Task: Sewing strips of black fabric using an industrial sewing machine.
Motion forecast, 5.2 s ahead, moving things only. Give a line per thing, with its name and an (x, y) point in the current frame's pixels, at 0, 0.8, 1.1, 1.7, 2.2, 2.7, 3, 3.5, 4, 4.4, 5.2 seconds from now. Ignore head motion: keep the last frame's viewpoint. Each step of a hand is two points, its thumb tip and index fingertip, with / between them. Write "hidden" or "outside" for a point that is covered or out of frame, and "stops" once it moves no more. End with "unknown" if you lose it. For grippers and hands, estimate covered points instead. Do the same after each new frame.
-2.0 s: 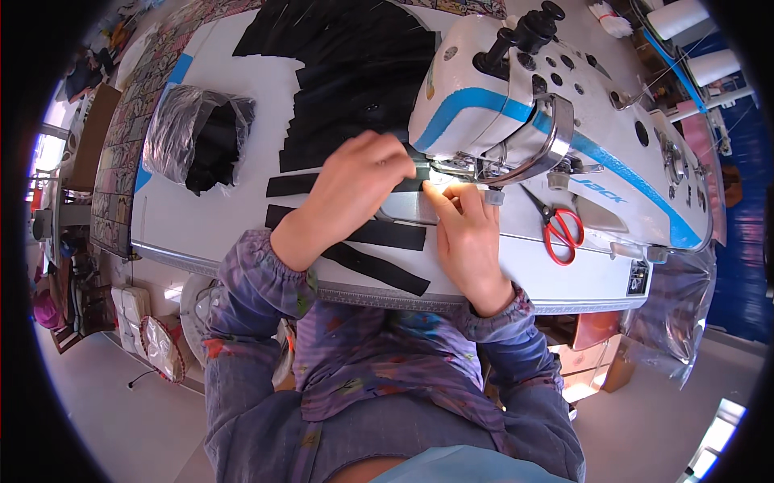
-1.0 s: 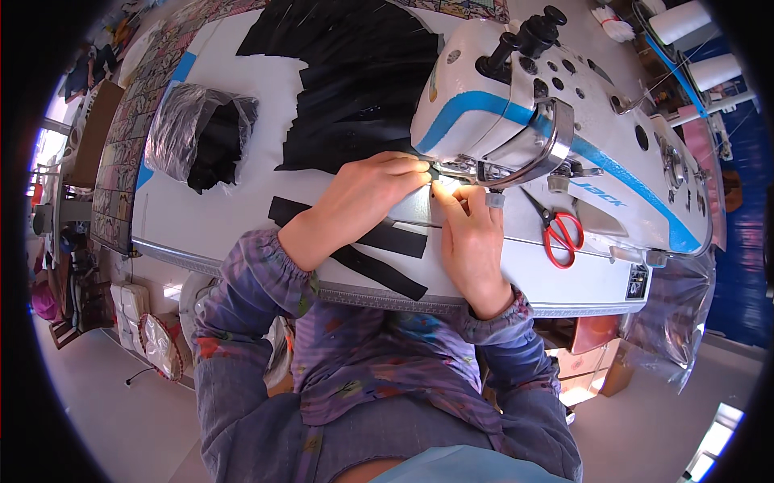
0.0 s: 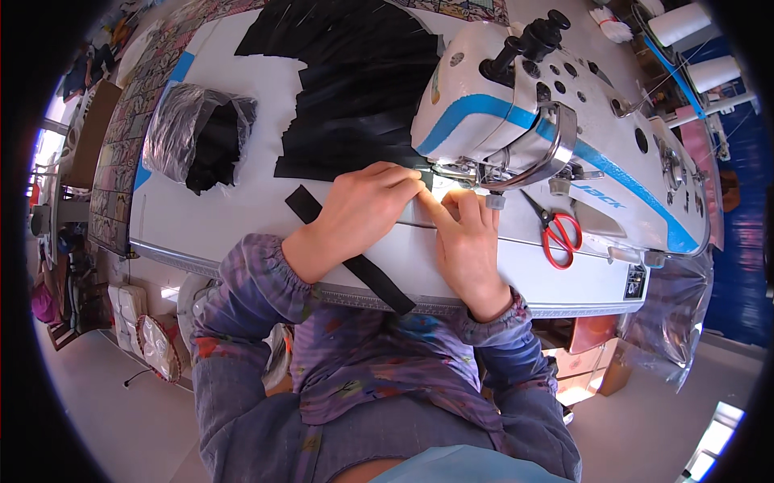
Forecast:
black fabric strip: (335, 170) (337, 172) (338, 169) (339, 164) (333, 159) (348, 155) (348, 155) hidden hidden hidden hidden
black fabric strip: (357, 264) (357, 264) (357, 264) (357, 264) (357, 264) (327, 230) (323, 181) (343, 178) (345, 177) (348, 163) (322, 151)
left hand: (398, 197)/(413, 183) (404, 199)/(417, 186) (404, 197)/(418, 184) (404, 189)/(420, 177) (401, 178)/(417, 166) (360, 278)/(389, 269) (386, 202)/(398, 183) (394, 206)/(413, 184) (403, 204)/(422, 181) (402, 198)/(422, 176) (410, 175)/(417, 160)
right hand: (445, 225)/(424, 190) (454, 221)/(435, 189) (456, 222)/(437, 188) (456, 221)/(438, 188) (456, 220)/(437, 189) (456, 216)/(441, 189) (465, 217)/(449, 193) (449, 223)/(430, 189) (451, 218)/(435, 185) (452, 218)/(437, 186) (440, 209)/(428, 190)

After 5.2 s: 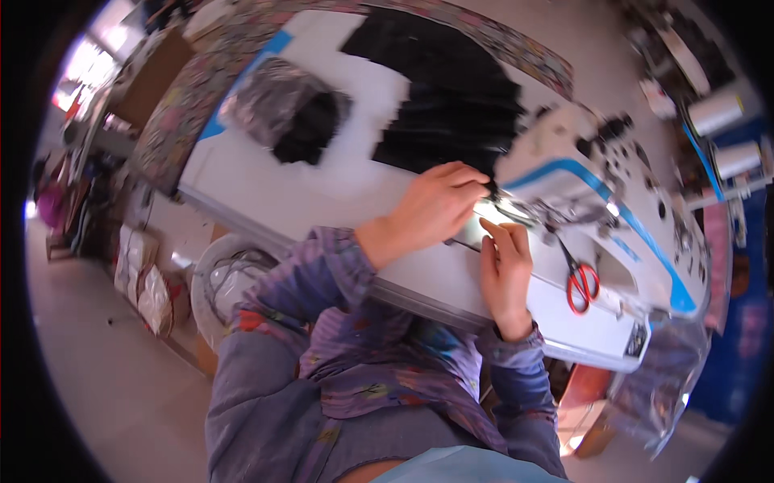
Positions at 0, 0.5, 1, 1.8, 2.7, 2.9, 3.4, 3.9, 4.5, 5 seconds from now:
bunch of black fabric strips: hidden (295, 137) (307, 126) (402, 229) (410, 228) (408, 228) (402, 223) stops
left hand: (473, 205)/(482, 193) (267, 193)/(275, 183) (283, 178)/(291, 167) (390, 269)/(397, 259) (394, 286)/(408, 276) (395, 288)/(409, 280) (393, 286)/(405, 277) (395, 288)/(407, 281) (415, 311)/(430, 302) (421, 332)/(433, 324)
right hand: (490, 240)/(485, 221) (301, 148)/(308, 129) (330, 129)/(346, 127) (476, 283)/(479, 256) (493, 236)/(491, 223) (483, 235)/(484, 220) (459, 228)/(463, 219) (481, 210)/(486, 211) (457, 237)/(461, 221) (464, 235)/(460, 210)

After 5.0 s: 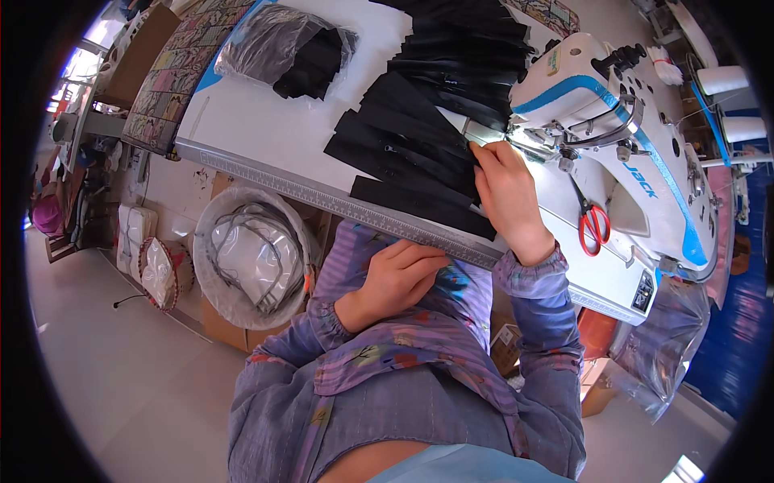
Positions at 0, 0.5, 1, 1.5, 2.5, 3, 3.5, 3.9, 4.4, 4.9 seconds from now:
bunch of black fabric strips: (409, 155) (399, 156) (422, 164) (444, 181) (466, 174) stops
black fabric strip: hidden hidden hidden (444, 113) (435, 100) (439, 100) (443, 96) (446, 91) (453, 82) (453, 82)
left hand: (433, 270)/(446, 260) (406, 201)/(428, 169) (366, 141)/(367, 133) (415, 181)/(429, 163) (467, 148)/(480, 145) (473, 149)/(489, 146) (474, 148)/(489, 146) (477, 138)/(494, 139) (472, 134)/(470, 124) (463, 162)/(456, 148)
right hand: (477, 169)/(473, 143) (468, 238)/(457, 202) (469, 169)/(476, 151) (494, 145)/(488, 146) (490, 169)/(492, 146) (498, 170)/(499, 148) (500, 172)/(500, 153) (500, 172)/(500, 154) (496, 191)/(489, 174) (493, 194)/(489, 182)

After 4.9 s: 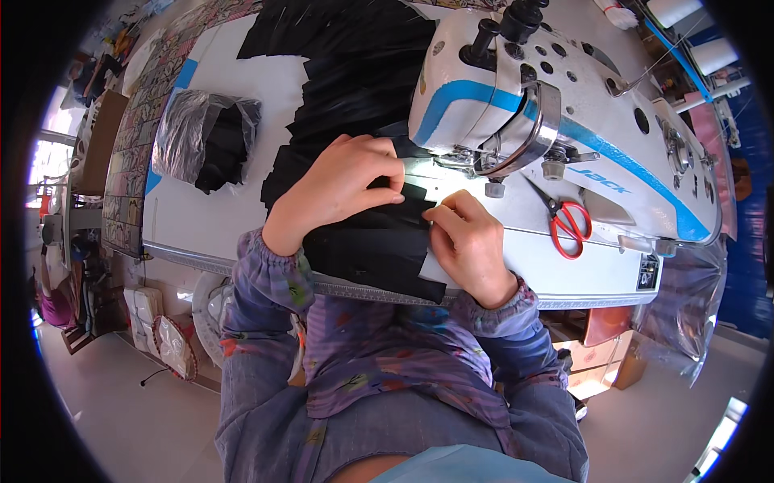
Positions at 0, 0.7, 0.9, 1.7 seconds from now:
black fabric strip: (305, 162) (302, 167) (315, 161) (337, 150)
left hand: (397, 201)/(385, 189) (391, 191)/(381, 181) (394, 174)/(385, 167) (401, 187)/(423, 175)
right hand: (440, 225)/(430, 215) (432, 217)/(426, 205) (436, 213)/(428, 194) (446, 209)/(436, 178)

